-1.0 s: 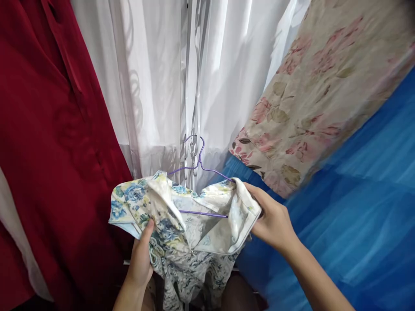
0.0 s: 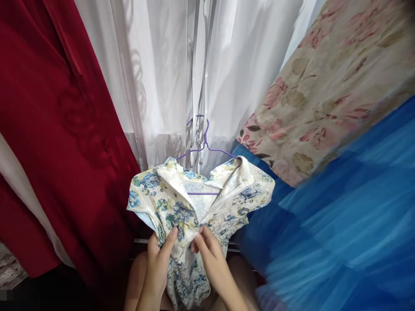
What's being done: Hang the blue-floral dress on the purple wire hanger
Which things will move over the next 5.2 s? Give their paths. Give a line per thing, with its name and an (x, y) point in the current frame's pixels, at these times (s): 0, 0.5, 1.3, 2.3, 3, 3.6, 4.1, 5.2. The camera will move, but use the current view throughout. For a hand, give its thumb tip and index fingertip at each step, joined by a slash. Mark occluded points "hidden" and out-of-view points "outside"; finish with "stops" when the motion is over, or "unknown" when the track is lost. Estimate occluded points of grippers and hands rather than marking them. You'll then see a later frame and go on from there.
blue-floral dress: (191, 220) (193, 220) (191, 214) (206, 213) (215, 220) (228, 227) hidden (192, 218)
purple wire hanger: (204, 164) (217, 158) stops
left hand: (173, 227)/(168, 219) (178, 244)/(154, 237) (204, 264)/(210, 255) (211, 178)/(210, 181) (160, 194)/(159, 195) (234, 219)/(233, 220) unknown
right hand: (195, 235)/(195, 246) (208, 244)/(212, 245) (221, 169)/(232, 170) (214, 181)/(224, 184) (217, 210)/(216, 186) (229, 234)/(230, 211) unknown

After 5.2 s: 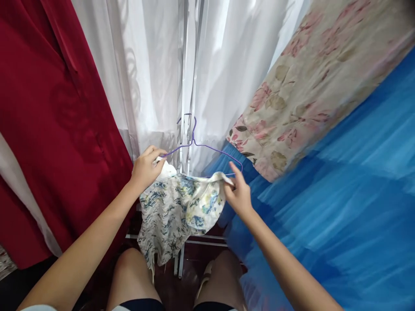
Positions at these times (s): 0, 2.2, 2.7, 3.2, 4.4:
blue-floral dress: (178, 207) hidden hidden (163, 206) (167, 199)
purple wire hanger: (193, 157) hidden hidden (179, 158) (176, 155)

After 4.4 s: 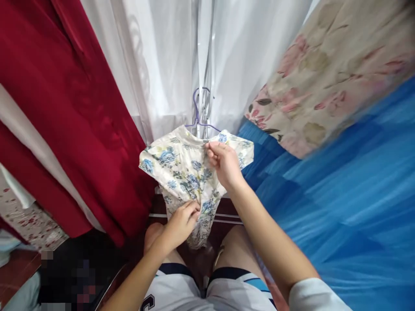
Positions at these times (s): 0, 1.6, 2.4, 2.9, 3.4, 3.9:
blue-floral dress: (191, 180) (216, 237) (210, 198) (203, 178) (211, 193) (209, 192)
purple wire hanger: (197, 130) (197, 130) (196, 137) (198, 128) (194, 121) (190, 115)
left hand: (198, 211)/(202, 212) (227, 191)/(229, 193) (183, 183)/(186, 183) (149, 144)/(153, 143) (162, 135)/(163, 134) (177, 126)/(175, 137)
right hand: (210, 144)/(209, 148) (222, 208)/(215, 212) (224, 134)/(230, 144) (226, 136)/(225, 143) unknown

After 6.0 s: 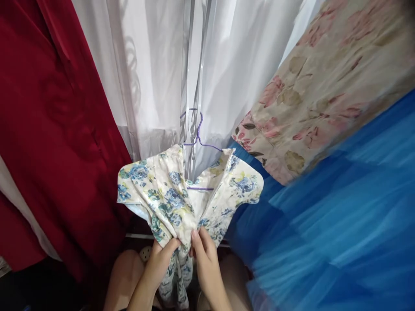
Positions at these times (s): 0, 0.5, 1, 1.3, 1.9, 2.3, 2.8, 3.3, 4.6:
blue-floral dress: (185, 212) (192, 219) (195, 206) (189, 209) (197, 220) (195, 205) (212, 223) (208, 267) (177, 215)
left hand: (179, 240)/(178, 225) (170, 240)/(158, 233) (202, 256)/(206, 261) (197, 268)/(204, 274) (195, 170)/(198, 169) (129, 166)/(133, 166) (174, 220)/(177, 221) (205, 249)/(212, 242) (142, 164)/(147, 160)
right hand: (194, 236)/(193, 251) (195, 238)/(191, 254) (204, 219)/(199, 236) (205, 161)/(205, 180) (199, 181)/(197, 193) (189, 210)/(190, 225) (225, 236)/(225, 253) unknown

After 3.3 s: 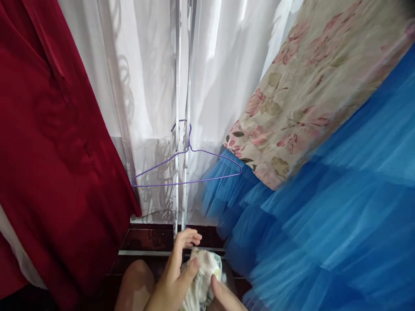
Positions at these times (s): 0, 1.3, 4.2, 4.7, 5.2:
blue-floral dress: (202, 278) (170, 224) hidden hidden (170, 231)
left hand: (198, 258)/(206, 251) (134, 174)/(140, 169) unknown

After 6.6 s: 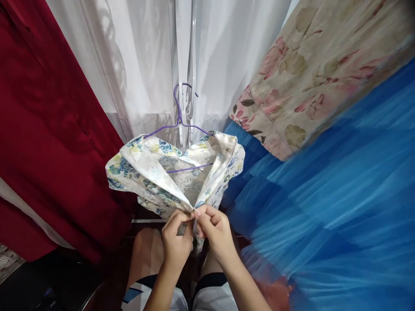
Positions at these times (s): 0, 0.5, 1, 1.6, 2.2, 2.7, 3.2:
blue-floral dress: (178, 183) (183, 191) (190, 196) (182, 183) (190, 221) (214, 262) (207, 211)
left hand: (192, 222)/(192, 230) (194, 239)/(193, 245) (177, 206)/(178, 196) (123, 140)/(124, 140) (161, 205)/(163, 205) (201, 252)/(201, 256) (180, 209)/(179, 215)
right hand: (196, 209)/(196, 221) (200, 141)/(194, 153) (193, 171)/(194, 184) (184, 180)/(187, 189) (201, 223)/(203, 216) (220, 236)/(218, 242) (225, 131)/(223, 138)

